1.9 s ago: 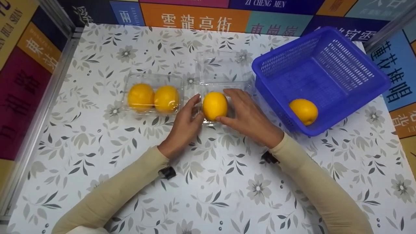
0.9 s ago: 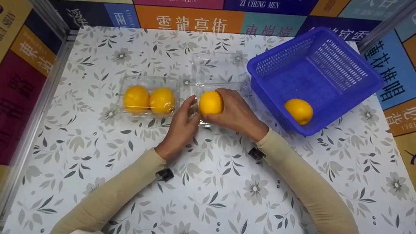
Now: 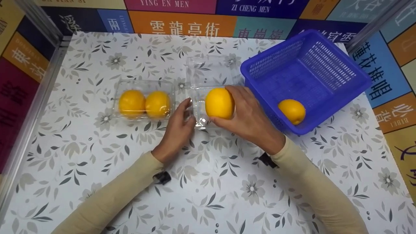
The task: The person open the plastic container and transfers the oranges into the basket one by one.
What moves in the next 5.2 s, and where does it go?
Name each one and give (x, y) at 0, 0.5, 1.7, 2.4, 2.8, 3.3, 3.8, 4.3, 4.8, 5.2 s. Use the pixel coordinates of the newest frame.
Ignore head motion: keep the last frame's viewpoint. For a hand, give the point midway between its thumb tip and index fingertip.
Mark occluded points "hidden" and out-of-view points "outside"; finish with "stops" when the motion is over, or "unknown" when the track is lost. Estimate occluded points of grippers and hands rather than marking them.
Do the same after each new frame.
orange: (220, 104) (236, 107) (282, 73) (286, 61) (277, 70) (271, 80) (269, 81) (266, 81) (265, 82) (275, 87)
right hand: (222, 100) (238, 103) (283, 69) (285, 60) (278, 71) (275, 81) (272, 84) (269, 85) (269, 84) (271, 79)

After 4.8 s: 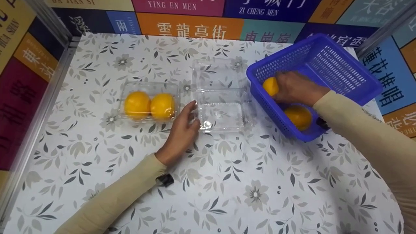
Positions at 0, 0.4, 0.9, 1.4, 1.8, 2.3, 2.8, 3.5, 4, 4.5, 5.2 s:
orange: (272, 87) (283, 93) stops
left hand: (201, 108) (201, 107) (201, 107) (201, 108) (201, 108) (201, 106) (200, 106) (202, 115) (194, 113) (183, 110) (179, 109)
right hand: (276, 88) (277, 83) (282, 71) (271, 83) (267, 90) (260, 104) (254, 112) (250, 121) (245, 127) (234, 127) (214, 131)

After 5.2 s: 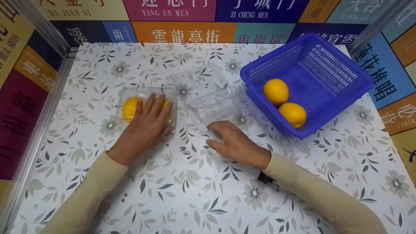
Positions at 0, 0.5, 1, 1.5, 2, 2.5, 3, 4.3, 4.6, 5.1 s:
left hand: (176, 112) (175, 113) (176, 113) (175, 113) (175, 113) (176, 113) (176, 109) (172, 105) stops
right hand: (211, 132) (195, 134) (183, 128) (177, 121) (175, 123) (176, 121) (179, 119) stops

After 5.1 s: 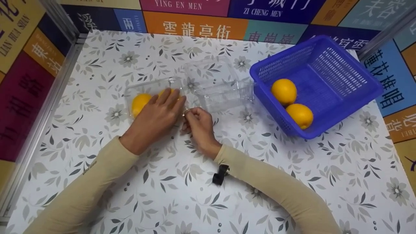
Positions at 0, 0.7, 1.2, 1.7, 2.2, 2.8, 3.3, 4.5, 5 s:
left hand: (182, 99) (166, 109) (153, 114) (146, 116) stops
right hand: (189, 111) (189, 112) (189, 112) (189, 112) (189, 112) (186, 113) (163, 126) (143, 122) (143, 123)

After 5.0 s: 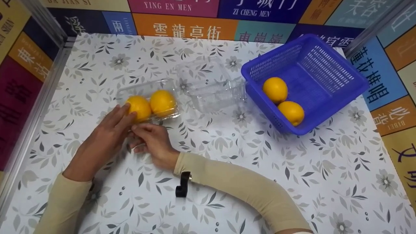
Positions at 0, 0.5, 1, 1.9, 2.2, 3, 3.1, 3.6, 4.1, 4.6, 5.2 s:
clear plastic clamshell container: (148, 102) (149, 102) (149, 101) (150, 101) (150, 100) (150, 98) (150, 96) (146, 89) (145, 85) (144, 84) (148, 92)
left hand: (136, 119) (136, 120) (131, 119) (133, 118) (132, 118) (126, 99) (123, 93) (115, 74) (120, 80) (123, 87) (125, 100)

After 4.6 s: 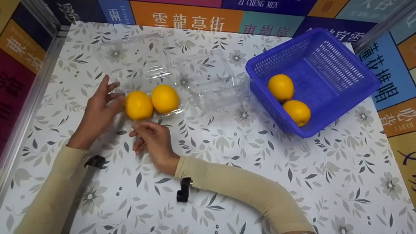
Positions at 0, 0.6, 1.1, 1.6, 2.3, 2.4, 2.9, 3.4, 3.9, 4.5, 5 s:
clear plastic clamshell container: (142, 80) (147, 88) stops
left hand: (120, 82) (123, 95) (123, 100) stops
right hand: (138, 123) (138, 125) (143, 125) (145, 133) (141, 131) (140, 131) (139, 126) (145, 116) (148, 107) (161, 96) (164, 95)

